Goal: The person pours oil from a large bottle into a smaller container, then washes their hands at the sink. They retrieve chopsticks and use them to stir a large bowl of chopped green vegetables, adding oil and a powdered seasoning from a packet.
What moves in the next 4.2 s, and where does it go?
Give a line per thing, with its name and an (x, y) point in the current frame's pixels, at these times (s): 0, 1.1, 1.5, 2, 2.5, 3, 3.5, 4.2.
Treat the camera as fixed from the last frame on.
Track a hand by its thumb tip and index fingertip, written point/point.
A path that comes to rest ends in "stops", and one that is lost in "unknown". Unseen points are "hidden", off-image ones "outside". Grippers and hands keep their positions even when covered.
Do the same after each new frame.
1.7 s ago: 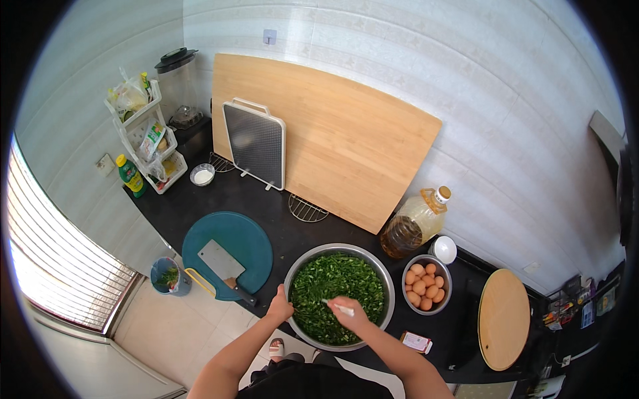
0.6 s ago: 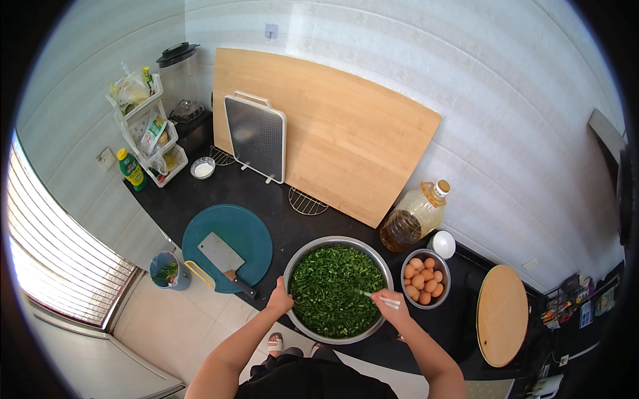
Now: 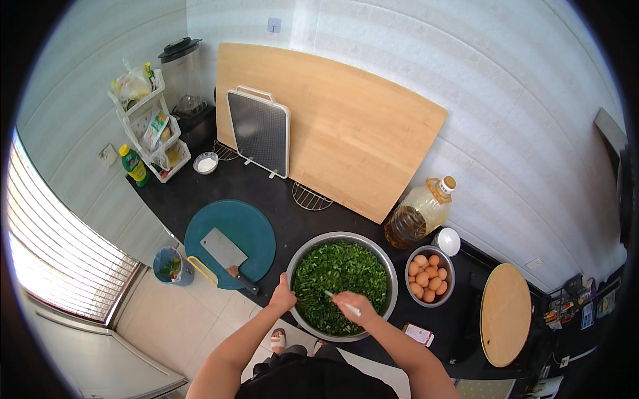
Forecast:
pair of white chopsticks: (343, 303) (370, 300) (333, 311) (344, 312) (350, 296) (380, 280) (364, 291) (360, 283)
right hand: (339, 303)/(335, 300) (363, 298)/(362, 296) (332, 312)/(326, 307) (342, 312)/(340, 310) (346, 294)/(345, 292) (377, 277)/(375, 280) (358, 284)/(358, 288) (354, 280)/(353, 280)

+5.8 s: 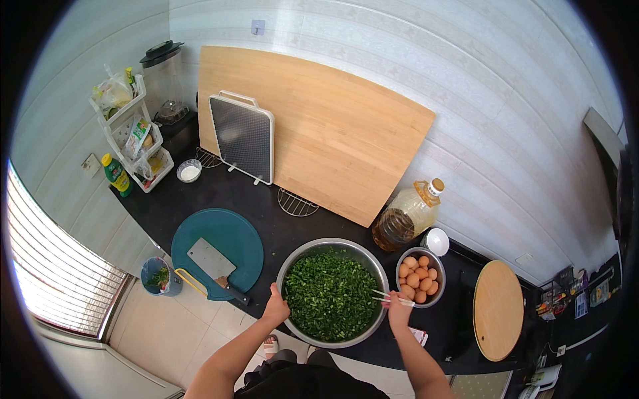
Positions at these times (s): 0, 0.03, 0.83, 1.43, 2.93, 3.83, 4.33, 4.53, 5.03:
pair of white chopsticks: (392, 298) (390, 299) (374, 290) (371, 301) (347, 341) (363, 327) (346, 327) (368, 304) (370, 315)
right hand: (392, 291)/(387, 293) (390, 291)/(385, 293) (368, 285)/(366, 284) (365, 297)/(363, 296) (342, 340)/(343, 341) (357, 326)/(355, 323) (342, 324)/(339, 322) (360, 300)/(358, 299) (362, 313)/(359, 310)

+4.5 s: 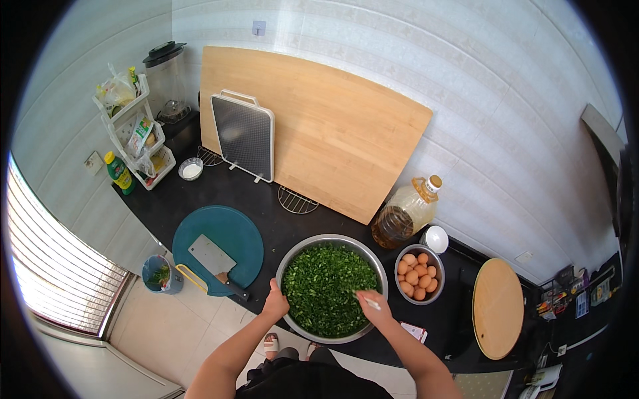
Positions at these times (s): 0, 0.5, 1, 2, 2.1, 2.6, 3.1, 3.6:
pair of white chopsticks: (367, 300) (370, 311) (363, 318) (372, 291) (351, 291) (378, 286) (376, 290) (363, 315)
left hand: (283, 297)/(272, 278) (282, 297)/(271, 277) (278, 296)/(266, 277) (284, 290)/(278, 264) stops
right hand: (359, 296)/(357, 295) (361, 309)/(358, 307) (357, 317)/(354, 315) (369, 281)/(364, 283) (347, 282)/(343, 283) (380, 282)/(376, 282) (377, 288)/(373, 288) (364, 311)/(359, 313)

